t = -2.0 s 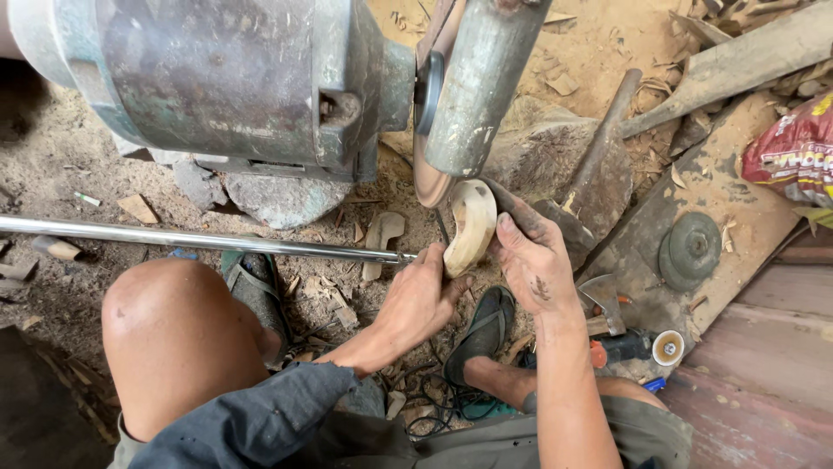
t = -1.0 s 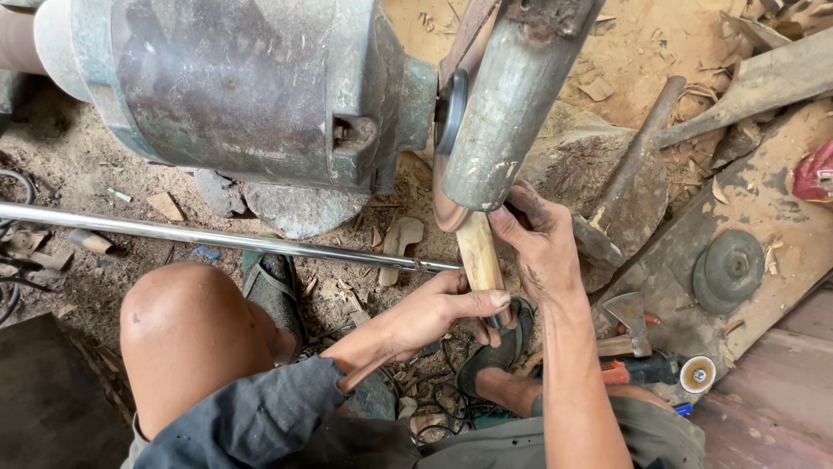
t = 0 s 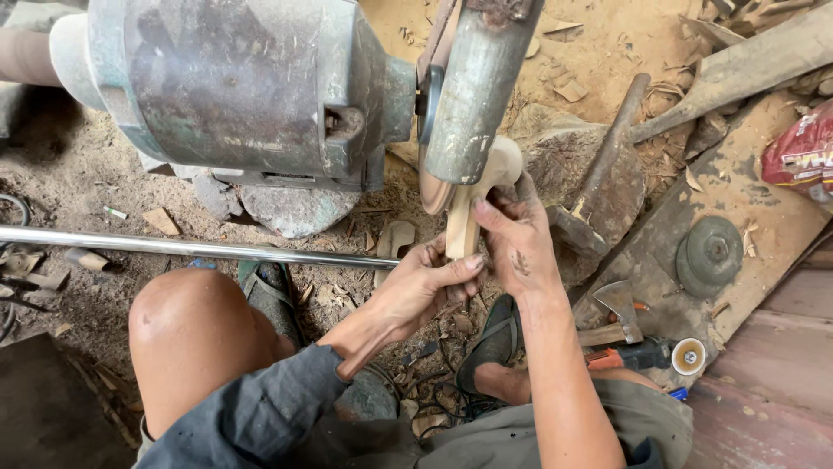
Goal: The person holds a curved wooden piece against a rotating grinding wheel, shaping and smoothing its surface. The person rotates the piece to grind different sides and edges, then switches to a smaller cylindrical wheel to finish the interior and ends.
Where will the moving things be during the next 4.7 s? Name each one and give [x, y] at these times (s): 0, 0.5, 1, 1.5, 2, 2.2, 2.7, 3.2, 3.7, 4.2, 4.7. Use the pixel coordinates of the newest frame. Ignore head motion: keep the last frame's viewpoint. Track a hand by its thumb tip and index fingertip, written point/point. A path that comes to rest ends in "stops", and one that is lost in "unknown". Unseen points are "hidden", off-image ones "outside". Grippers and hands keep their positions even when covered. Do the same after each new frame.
curved wooden handle with metal ferrule: [467, 206] [484, 174] [451, 210] [451, 220] [474, 254] [461, 276] [415, 327] [422, 319] [425, 309] [421, 301] [417, 301]
left hand: [475, 258]/[477, 251] [460, 219]/[461, 241] [455, 229]/[456, 243] [472, 276]/[475, 290] [404, 276]/[414, 253] [385, 256]/[406, 243] [406, 307]/[417, 269] [400, 286]/[407, 272] [401, 277]/[413, 273] [416, 303]/[426, 280] [405, 290]/[415, 271]
right hand: [482, 201]/[494, 159] [487, 159]/[491, 132] [470, 169]/[479, 132] [456, 219]/[451, 191] [514, 251]/[502, 236] [488, 274]/[480, 262] [424, 328]/[406, 297] [443, 314]/[411, 331] [448, 303]/[413, 325] [398, 332]/[429, 305] [409, 347]/[434, 307]

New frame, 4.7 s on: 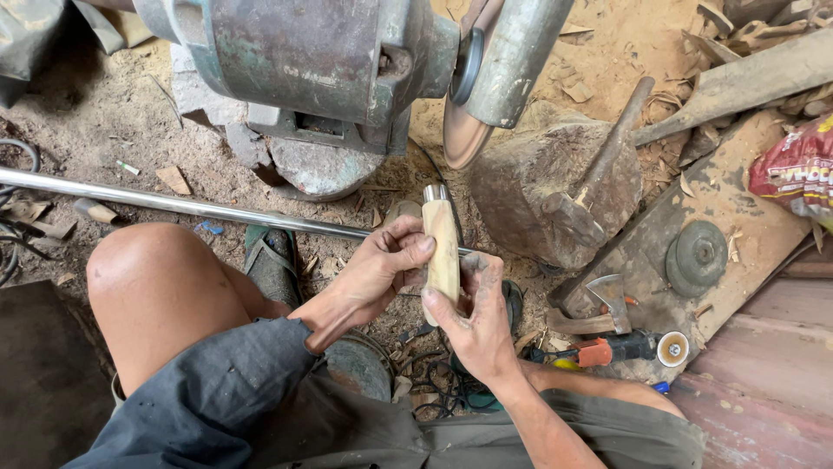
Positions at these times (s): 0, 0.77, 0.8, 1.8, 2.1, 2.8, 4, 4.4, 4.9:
curved wooden handle with metal ferrule: [441, 254] [466, 240] [470, 236] [484, 164] [476, 160] [465, 170] [484, 166] [465, 184] [492, 170]
left hand: [431, 242]/[439, 229] [413, 230]/[420, 210] [413, 227]/[423, 216] [481, 185]/[483, 196] [479, 176]/[484, 185] [470, 195]/[474, 207] [483, 178]/[486, 187] [468, 214]/[472, 224] [482, 232]/[477, 237]
right hand: [432, 294]/[457, 261] [507, 258]/[488, 224] [519, 250]/[502, 215] [504, 142]/[491, 123] [494, 135]/[484, 124] [483, 154]/[470, 145] [505, 143]/[501, 123] [482, 177]/[476, 152] [494, 192]/[485, 170]

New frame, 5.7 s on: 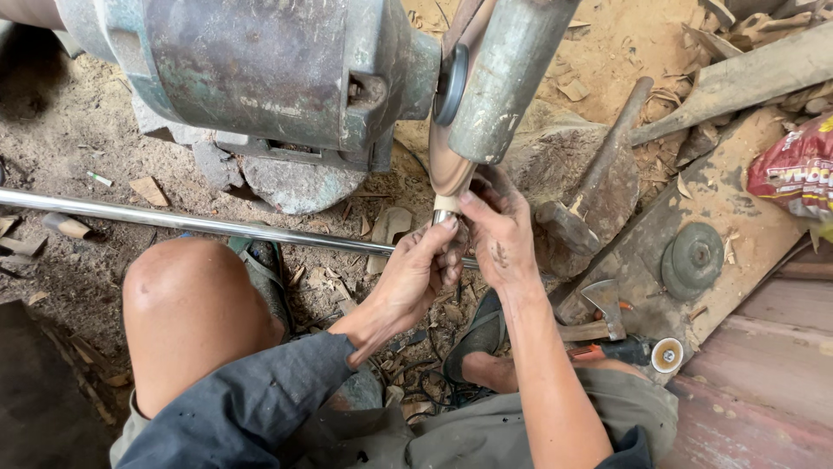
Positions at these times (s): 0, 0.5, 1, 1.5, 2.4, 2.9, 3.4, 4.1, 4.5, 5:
curved wooden handle with metal ferrule: [448, 202] [476, 206] [483, 207] [479, 231] [500, 189] [452, 199] [422, 204] [431, 203] [417, 206] [436, 205]
left hand: [450, 223]/[454, 240] [464, 282]/[457, 282] [455, 274]/[461, 259] [404, 234]/[432, 257] [437, 212]/[444, 202] [389, 199]/[402, 199] [358, 187]/[366, 194] [368, 183]/[378, 192] [355, 178]/[366, 188] [370, 186]/[379, 203]
right hand: [464, 194]/[464, 163] [481, 234]/[468, 207] [495, 222]/[491, 189] [530, 211]/[527, 184] [527, 195]/[546, 147] [478, 200]/[509, 155] [441, 212]/[473, 181] [447, 208]/[479, 161] [432, 221]/[466, 175] [457, 213]/[487, 164]

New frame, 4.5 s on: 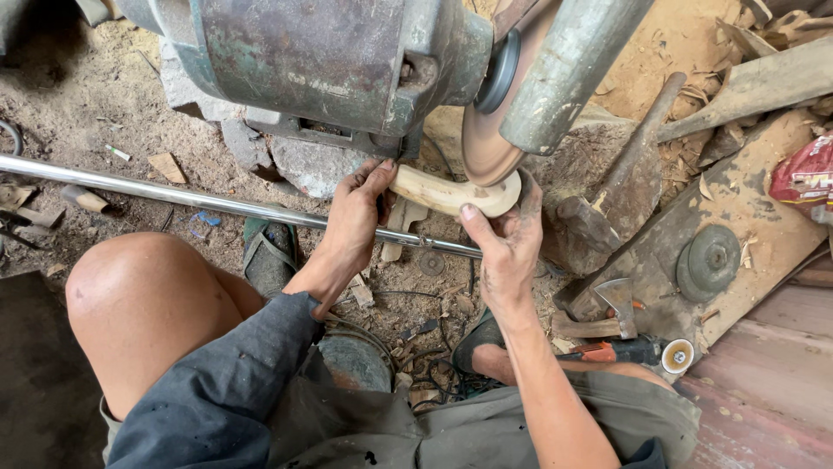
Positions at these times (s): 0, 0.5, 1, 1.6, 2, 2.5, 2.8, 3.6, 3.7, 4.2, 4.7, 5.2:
curved wooden handle with metal ferrule: [452, 195] [473, 195] [456, 197] [467, 197] [457, 195] [454, 201] [464, 193] [472, 199] [468, 199] [497, 210] [495, 201] [500, 201]
left hand: [389, 163]/[398, 174] [407, 172]/[413, 190] [391, 159]/[402, 168] [427, 180]/[422, 174] [414, 177]/[403, 162] [417, 181]/[395, 154] [423, 179]/[411, 160] [422, 182]/[439, 191] [417, 184]/[435, 191] [471, 257]/[467, 231] [501, 268]/[500, 241] [495, 256]/[476, 217]
right hand: [469, 211]/[505, 167] [496, 204]/[527, 156] [476, 213]/[507, 171] [493, 201]/[518, 161] [476, 205]/[513, 168] [476, 222]/[509, 181] [486, 202]/[514, 160] [495, 204]/[526, 160] [486, 206]/[521, 158] [504, 223]/[527, 172] [510, 208]/[520, 150] [538, 171]/[519, 143]

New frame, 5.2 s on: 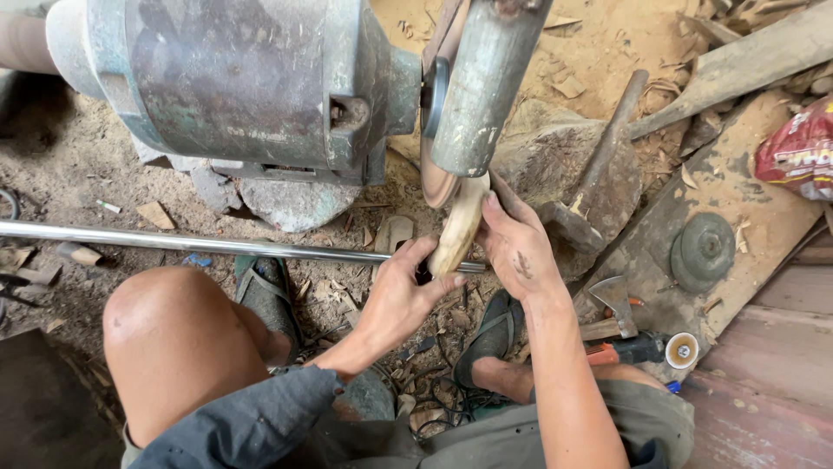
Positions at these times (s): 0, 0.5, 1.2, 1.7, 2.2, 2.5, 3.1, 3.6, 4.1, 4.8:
curved wooden handle with metal ferrule: [461, 224] [454, 232] [477, 230] [473, 256] [474, 263] [470, 261] [467, 259] [470, 258] [479, 276] [466, 230]
left hand: [461, 280]/[442, 242] [466, 300]/[453, 264] [457, 293]/[441, 250] [438, 310]/[432, 271] [462, 344]/[485, 326] [458, 341]/[485, 319] [451, 335]/[480, 312] [447, 350]/[478, 336] [465, 326]/[455, 270] [468, 258]/[471, 242]
right hand: [492, 193]/[475, 166] [476, 218]/[466, 175] [512, 212]/[497, 180] [512, 248]/[510, 201] [499, 243]/[484, 208] [495, 241]/[479, 208] [491, 243]/[473, 213] [494, 254]/[499, 206] [504, 296]/[495, 228] [499, 215]/[501, 184]

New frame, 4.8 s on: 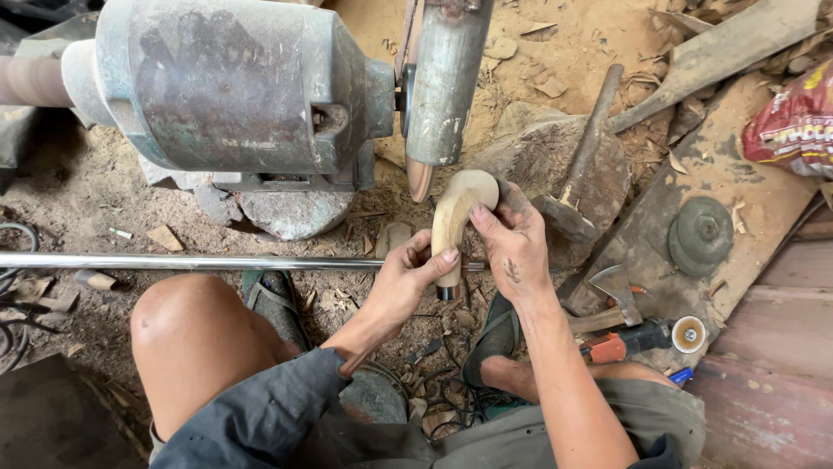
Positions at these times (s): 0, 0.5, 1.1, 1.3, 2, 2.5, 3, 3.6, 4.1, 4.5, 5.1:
curved wooden handle with metal ferrule: [450, 225] [445, 212] [459, 212] [448, 209] [456, 215] [448, 223] [460, 232] [450, 255] [346, 305] [168, 299] [156, 269]
left hand: [455, 253]/[459, 238] [456, 239]/[460, 225] [478, 235]/[482, 221] [459, 229]/[460, 217] [479, 257]/[466, 227] [479, 257]/[474, 234] [466, 306]/[469, 251] [461, 327]/[450, 269] [353, 339]/[365, 307] [192, 311]/[199, 297] [147, 293]/[177, 280]
right hand: [479, 209]/[480, 180] [455, 188]/[455, 158] [451, 186]/[445, 159] [460, 170]/[456, 148] [475, 204]/[469, 170] [452, 183]/[449, 160] [486, 191]/[472, 182] [468, 268]/[451, 250] [370, 311]/[353, 304] [300, 279]/[316, 259] [278, 268]/[291, 258]

